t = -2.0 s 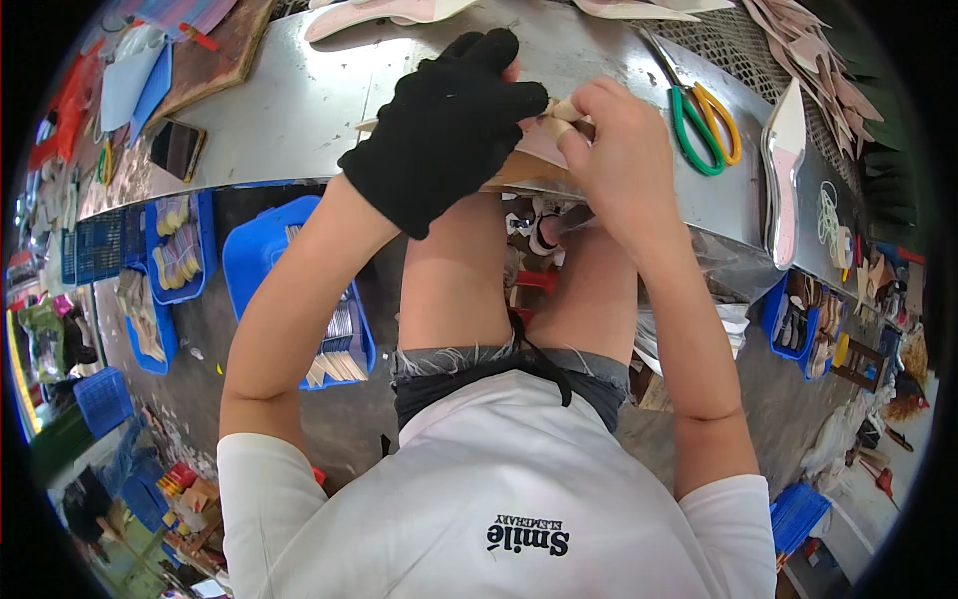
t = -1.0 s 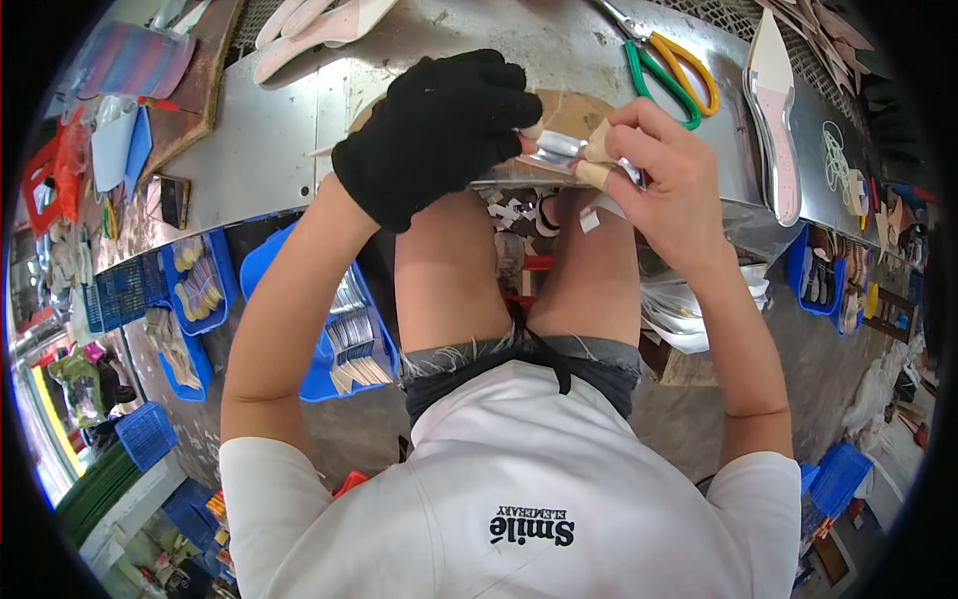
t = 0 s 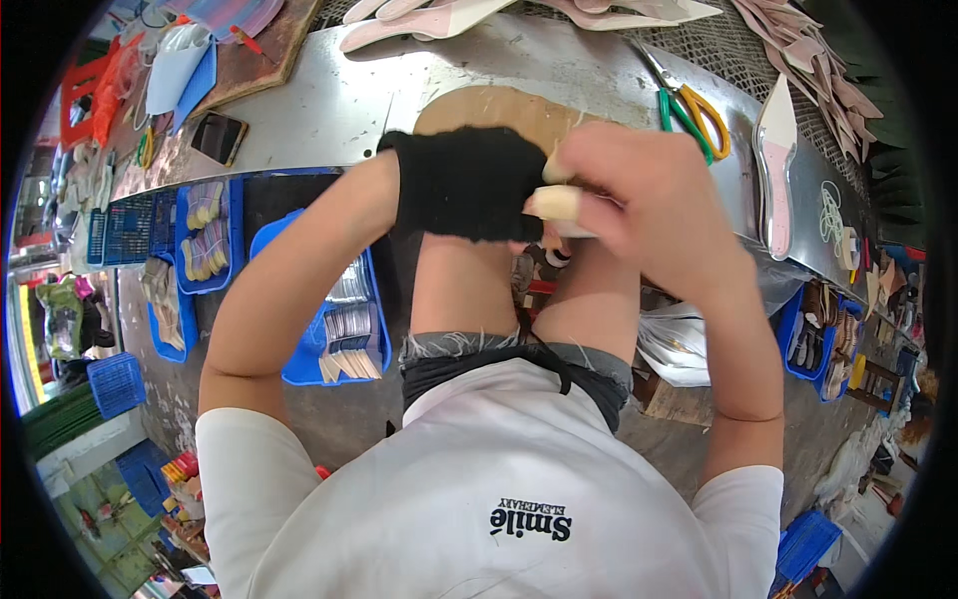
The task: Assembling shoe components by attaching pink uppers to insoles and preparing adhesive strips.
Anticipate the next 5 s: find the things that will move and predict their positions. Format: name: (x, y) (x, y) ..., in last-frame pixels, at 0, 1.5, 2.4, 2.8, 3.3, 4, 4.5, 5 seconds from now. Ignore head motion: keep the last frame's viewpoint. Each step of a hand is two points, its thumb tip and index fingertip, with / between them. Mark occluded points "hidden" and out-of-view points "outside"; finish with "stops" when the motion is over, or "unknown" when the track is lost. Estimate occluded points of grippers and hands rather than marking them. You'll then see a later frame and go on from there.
pink and cream insole with silver edging: (551, 232) (481, 173) (489, 189) (483, 215) (454, 257) (493, 240) (526, 187) (552, 202)
green and yellow handled scissors: (681, 105) (681, 105) (681, 105) (681, 105) (651, 255) (631, 290) (713, 128) (713, 128)
left hand: (535, 244)/(536, 213) (441, 104)/(453, 82) (475, 121)/(507, 128) (493, 184)/(496, 156) (416, 185)/(446, 184) (481, 192)/(500, 188) (546, 157)/(547, 151) (553, 165)/(547, 159)
right hand: (554, 191)/(575, 178) (545, 180)/(567, 176) (588, 185)/(574, 174) (644, 129)/(639, 117) (634, 252)/(651, 225) (614, 297)/(638, 291) (554, 204)/(574, 229) (570, 193)/(594, 204)

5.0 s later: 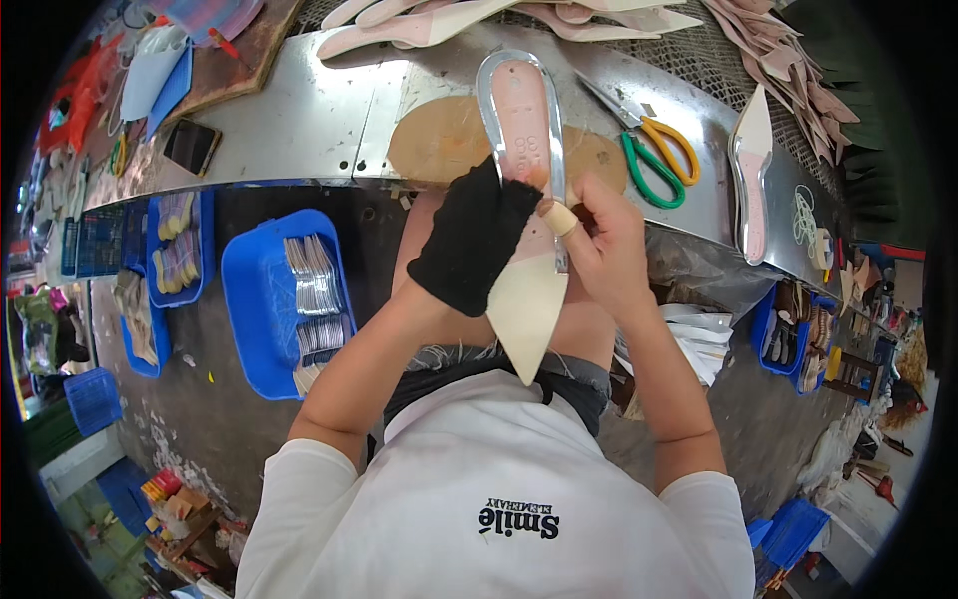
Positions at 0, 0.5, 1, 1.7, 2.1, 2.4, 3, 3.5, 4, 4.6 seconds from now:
pink and cream insole with silver edging: (530, 217) (528, 235) (539, 249) (532, 203) (556, 193) (561, 167) (547, 187) (530, 159) (572, 234) (735, 200)
left hand: (531, 180)/(524, 174) (546, 241)/(542, 226) (564, 257)/(550, 240) (515, 202)/(527, 161) (527, 251)/(535, 222) (541, 226)/(537, 203) (519, 251)/(523, 229) (522, 189)/(529, 165) (571, 198)/(579, 211) (570, 240)/(589, 260)
right hand: (548, 207)/(571, 217) (588, 108)/(591, 138) (562, 130)/(574, 117) (557, 162)/(604, 79) (634, 108)/(640, 75) (571, 114)/(620, 66) (628, 61)/(616, 80) (574, 188)/(568, 195) (681, 200)/(686, 171) (767, 204)/(782, 196)

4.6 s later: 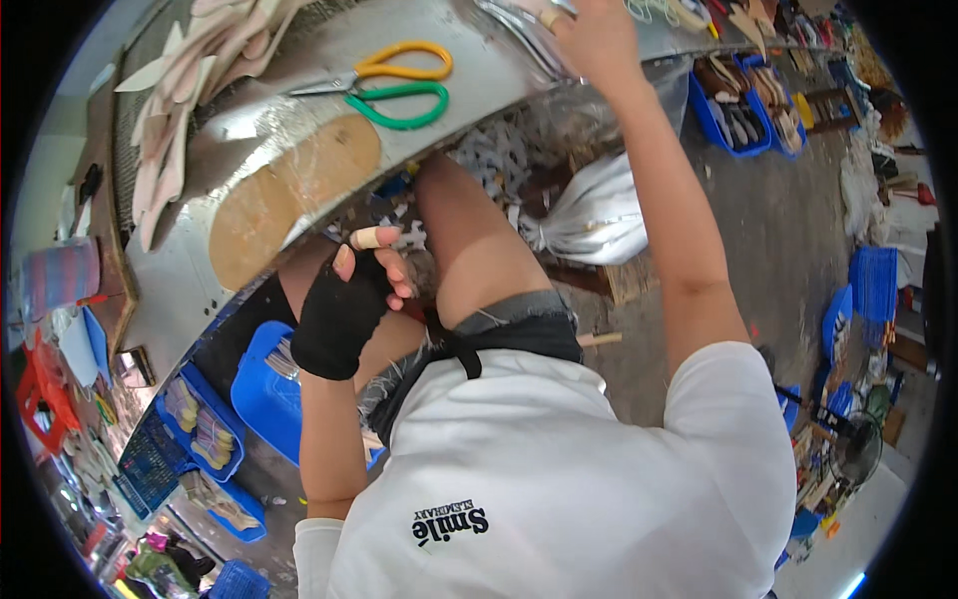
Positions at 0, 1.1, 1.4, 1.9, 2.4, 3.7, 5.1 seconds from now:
pink and cream insole with silver edging: (536, 37) (535, 6) stops
bundle of white strips: (599, 210) (663, 161) (653, 160) (630, 166) (625, 153) (585, 202) (585, 202)
long silver and white adhesive strip: hidden hidden hidden hidden (587, 257) (413, 246) (279, 331)
left hand: (335, 249)/(389, 236) (577, 218)/(573, 194) (627, 196)/(605, 166) (594, 195)/(578, 183) (575, 261)/(572, 237) (398, 225)/(406, 225) (96, 472)/(93, 464)
right hand: (551, 13)/outside (646, 152)/(637, 141) (632, 151)/(624, 138) (620, 171)/(616, 153) (620, 141)/(634, 126) (424, 216)/(423, 207) (546, 202)/(541, 190)

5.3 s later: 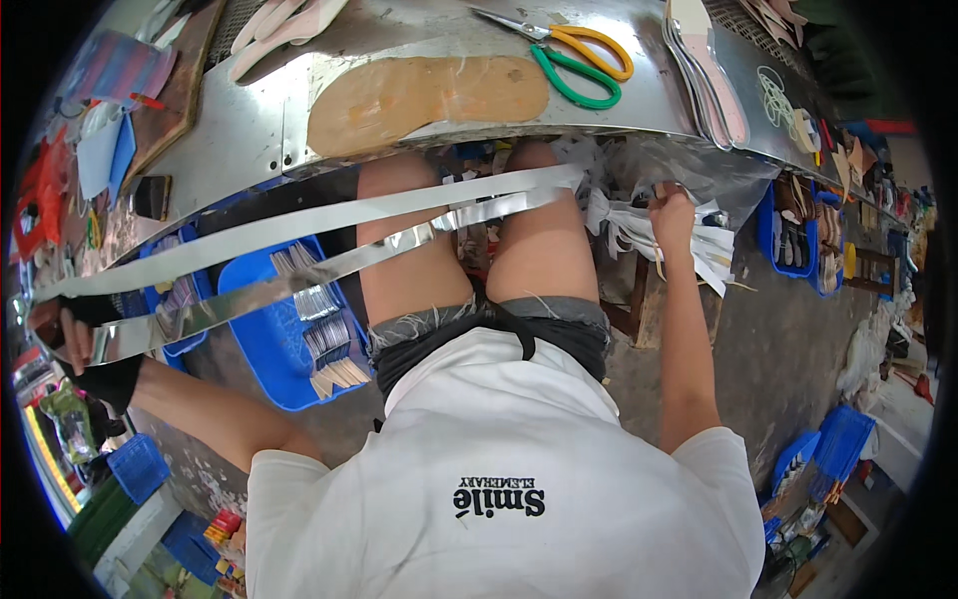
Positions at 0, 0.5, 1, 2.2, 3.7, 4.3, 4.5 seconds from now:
long silver and white adhesive strip: (329, 240) (460, 188) (420, 228) (405, 250) (386, 233) (402, 236) (396, 232)
left hand: (47, 325)/(49, 310) (369, 249)/(363, 216) (543, 224)/(563, 177) (383, 241)/(387, 218) (183, 319)/(184, 299) (426, 278)/(401, 244) (416, 267)/(394, 233)
right hand: (648, 205)/(653, 194) (572, 180)/(578, 181) (587, 222)/(572, 221) (570, 189)/(566, 173) (756, 198)/(743, 171) (543, 188)/(554, 153) (487, 183)/(492, 159)

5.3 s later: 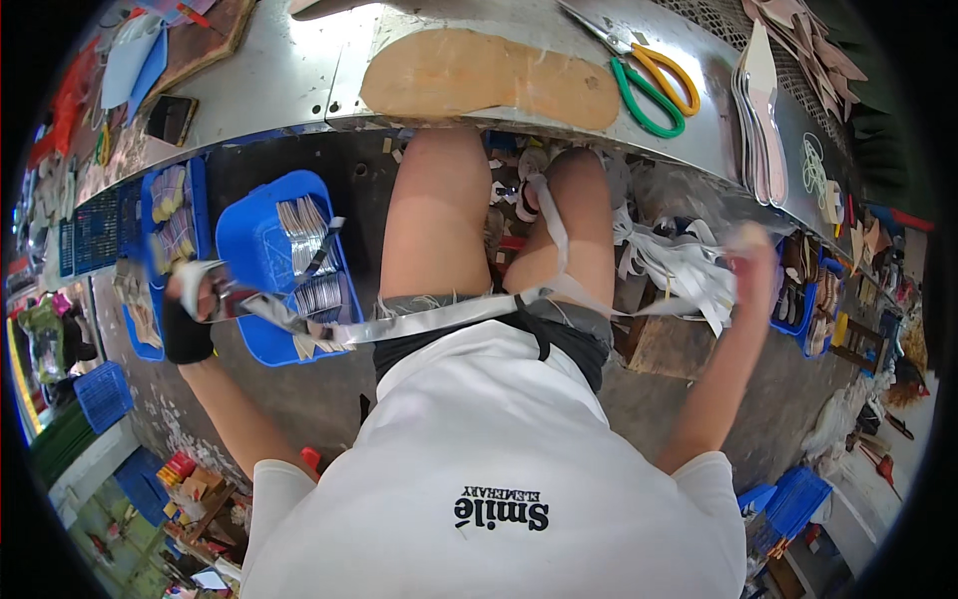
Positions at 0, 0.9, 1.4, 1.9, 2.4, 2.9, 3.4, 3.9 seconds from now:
long silver and white adhesive strip: (412, 320) (525, 282) (502, 300) (465, 286) (462, 256) (322, 229) (357, 214) (428, 307)
left hand: (174, 277)/(190, 278) (456, 327)/(438, 302) (485, 327)/(477, 298) (276, 209)/(276, 175) (338, 264)/(341, 238) (341, 214)/(343, 194) (292, 202)/(291, 188) (428, 245)/(451, 217)
right hand: (746, 243)/(744, 232) (649, 173)/(647, 160) (550, 214)/(564, 197) (800, 371)/(791, 369) (720, 325)/(722, 321) (413, 207)/(395, 213) (706, 207)/(672, 246) (470, 86)/(419, 108)

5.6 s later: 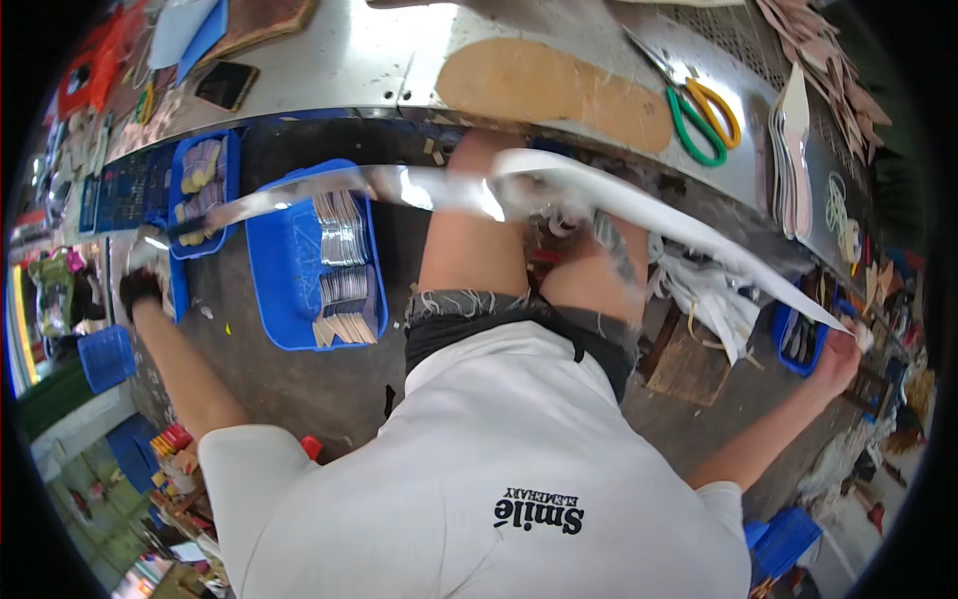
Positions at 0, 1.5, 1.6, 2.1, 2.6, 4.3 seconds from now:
green and yellow handled scissors: (692, 102) (692, 102) (692, 102) (692, 102) (682, 90) (758, 117)
long silver and white adhesive strip: (501, 187) (576, 333) stops
long silver and white adhesive strip: hidden (841, 491) (869, 464) (704, 234) (576, 196) (541, 94)
left hand: (146, 267)/(146, 264) (652, 304)/(644, 278) (687, 315)/(698, 277) (422, 244)/(447, 174) (572, 170)/(580, 167) unknown

